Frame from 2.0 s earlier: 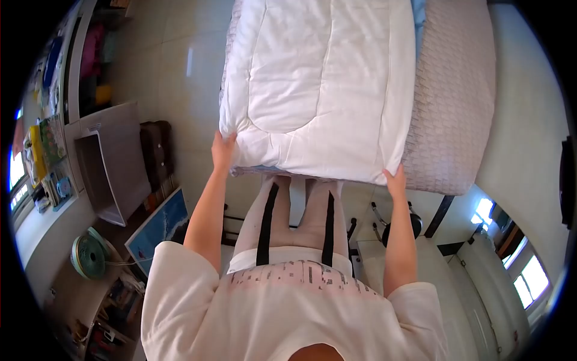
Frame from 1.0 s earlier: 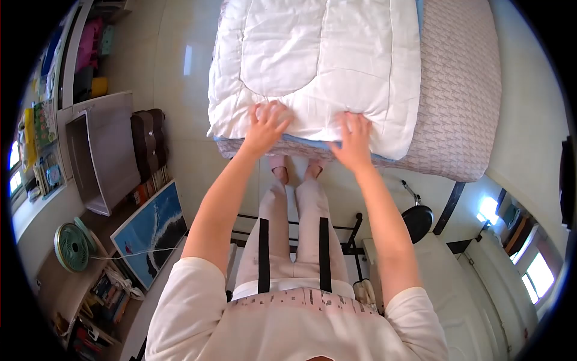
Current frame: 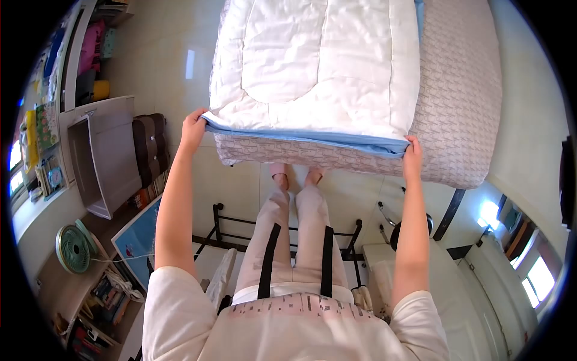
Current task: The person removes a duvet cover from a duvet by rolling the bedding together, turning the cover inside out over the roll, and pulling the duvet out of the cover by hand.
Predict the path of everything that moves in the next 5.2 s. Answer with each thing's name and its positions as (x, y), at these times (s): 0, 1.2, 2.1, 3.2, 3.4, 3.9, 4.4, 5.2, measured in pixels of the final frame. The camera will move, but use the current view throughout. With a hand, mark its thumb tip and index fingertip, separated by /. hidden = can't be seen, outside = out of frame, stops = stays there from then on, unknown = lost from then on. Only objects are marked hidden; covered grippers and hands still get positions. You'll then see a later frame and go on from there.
white quilted duvet: (316, 68) (322, 13) (324, 81) (318, 76) (325, 82) (328, 97) (343, 55) (330, 56)
light blue duvet cover: (307, 138) (318, 110) (421, 17) (266, 163) (283, 161) (315, 181) (318, 131) (316, 152)
left hand: (205, 121)/(212, 109) (198, 90)/(213, 88) (244, 173)/(259, 158) (226, 151)/(236, 136) (217, 157)/(227, 138) (220, 171)/(227, 161) (211, 118)/(212, 112) (230, 128)/(225, 130)
right hand: (410, 144)/(406, 137) (442, 102)/(434, 100) (382, 185)/(391, 165) (278, 166)/(282, 136) (321, 157)/(316, 139) (412, 190)/(410, 183) (428, 132)/(420, 131) (404, 141)/(407, 138)

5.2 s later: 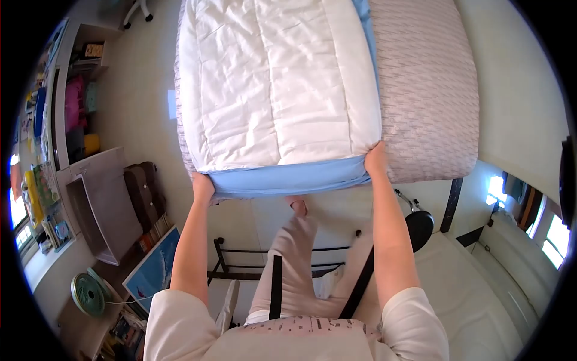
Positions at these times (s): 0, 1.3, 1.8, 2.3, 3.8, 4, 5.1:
white quilted duvet: (278, 83) (270, 89) (283, 99) (288, 126) (261, 128) (259, 120) (246, 143)
light blue duvet cover: (290, 179) (287, 178) (301, 191) (305, 193) (284, 198) (282, 191) (259, 198)
left hand: (203, 173)/(200, 175) (198, 174)/(200, 177) (198, 179)/(195, 173) (208, 200)/(204, 194) (204, 200)/(201, 193) (196, 192)/(193, 187) (198, 208)/(192, 194)
right hand: (374, 150)/(377, 146) (372, 146)/(379, 144) (376, 163)/(374, 158) (385, 162)/(381, 159) (372, 180)/(374, 172) (370, 173)/(373, 164) (347, 197)/(345, 182)

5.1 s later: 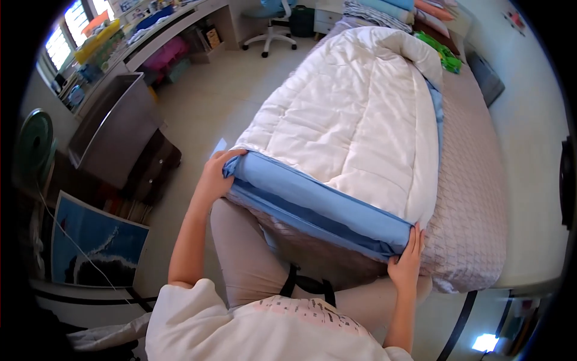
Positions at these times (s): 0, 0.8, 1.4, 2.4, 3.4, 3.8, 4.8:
white quilted duvet: (356, 122) (364, 97) (376, 115) (377, 109) (406, 104) (395, 107) (425, 109)
light blue duvet cover: (317, 204) (325, 173) (341, 193) (341, 186) (378, 184) (365, 186) (390, 185)
left hand: (230, 178)/(243, 151) (225, 135)/(239, 122) (231, 138)/(233, 123) (248, 160)/(264, 135) (269, 134)/(289, 117) (310, 164)/(341, 138) (440, 188)/(430, 168)
right hand: (403, 257)/(413, 228) (417, 230)/(421, 213) (414, 223)/(417, 210) (401, 231)/(421, 204) (444, 225)/(449, 207) (430, 219)/(435, 203) (445, 202)/(468, 188)

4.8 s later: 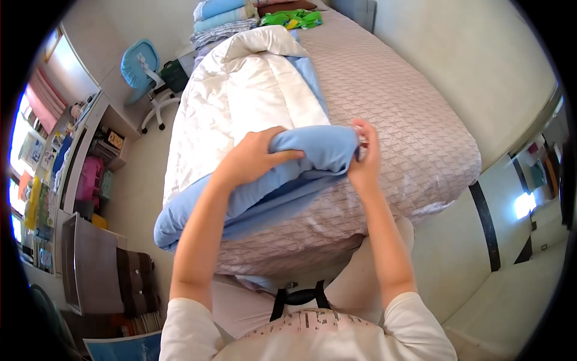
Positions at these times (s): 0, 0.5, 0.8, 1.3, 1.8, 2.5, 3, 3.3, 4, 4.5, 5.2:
white quilted duvet: (243, 99) (227, 130) (211, 126) (218, 150) (212, 162) (223, 150) (253, 176) (256, 194) (232, 203) (224, 183) (242, 159)
light blue duvet cover: (261, 185) (247, 210) (237, 197) (257, 226) (248, 242) (256, 236) (288, 281) (292, 299) (278, 305) (265, 266) (281, 235)
left hand: (303, 154)/(289, 141) (201, 236)/(195, 209) (169, 222)/(165, 192) (200, 244)/(194, 239) (198, 276)/(177, 251) (184, 270)/(177, 259) (189, 283)/(190, 282) (189, 281)/(186, 282) (185, 291)/(185, 289) (177, 261)/(181, 271) (212, 267)/(194, 242)
right hand: (340, 152)/(353, 122) (335, 191)/(329, 161) (350, 164)/(338, 146) (353, 192)/(338, 170) (348, 216)/(331, 178) (356, 213)/(375, 179) (370, 209)/(366, 203) (368, 216)/(363, 216) (373, 197)/(366, 197) (361, 209)/(369, 205) (366, 200)/(369, 186)

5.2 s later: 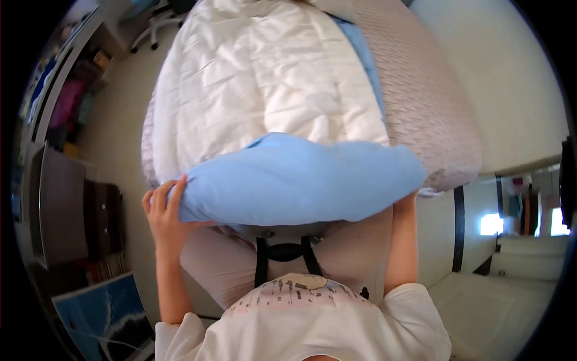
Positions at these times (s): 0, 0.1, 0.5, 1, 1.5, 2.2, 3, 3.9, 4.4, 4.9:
white quilted duvet: (266, 81) (272, 69) (289, 45) (304, 51) (293, 56) (242, 91) hidden (244, 52) (221, 63) (205, 58)
light blue duvet cover: (293, 182) (305, 164) (315, 139) (312, 147) (316, 156) (260, 216) hidden (261, 157) (235, 166) (226, 141)
left hand: (199, 211)/(183, 177) (190, 202)/(176, 160) (302, 175)/(320, 115) (281, 151)/(291, 108) (306, 202)/(319, 152) (174, 261)/(172, 220) unknown
right hand: (384, 165)/(389, 152) (429, 156)/(408, 137) (405, 125)/(389, 111) (389, 161)/(391, 133) (390, 191)/(412, 127) (375, 226)/(361, 186) unknown

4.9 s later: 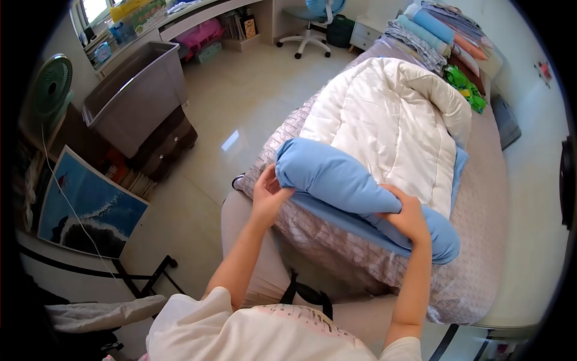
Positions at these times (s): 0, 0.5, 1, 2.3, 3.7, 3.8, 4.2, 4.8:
white quilted duvet: (388, 126) (391, 111) (400, 123) (441, 158) (420, 164) (420, 162) (422, 143) (415, 139)
light blue duvet cover: (361, 191) (375, 187) (367, 198) (396, 221) (377, 238) (383, 239) (378, 213) (378, 212)
left hand: (292, 189)/(283, 162) (308, 169)/(314, 143) (303, 128)/(309, 124) (418, 273)/(430, 267) (319, 257)/(318, 240) (313, 233)/(303, 196) (296, 184)/(324, 158) (312, 193)/(348, 166)
right hand: (380, 217)/(377, 184) (351, 171)/(359, 144) (333, 196)/(337, 162) (444, 258)/(448, 239) (431, 272)/(447, 249) (430, 271)/(457, 271) (434, 262)/(440, 247) (426, 250)/(436, 223)

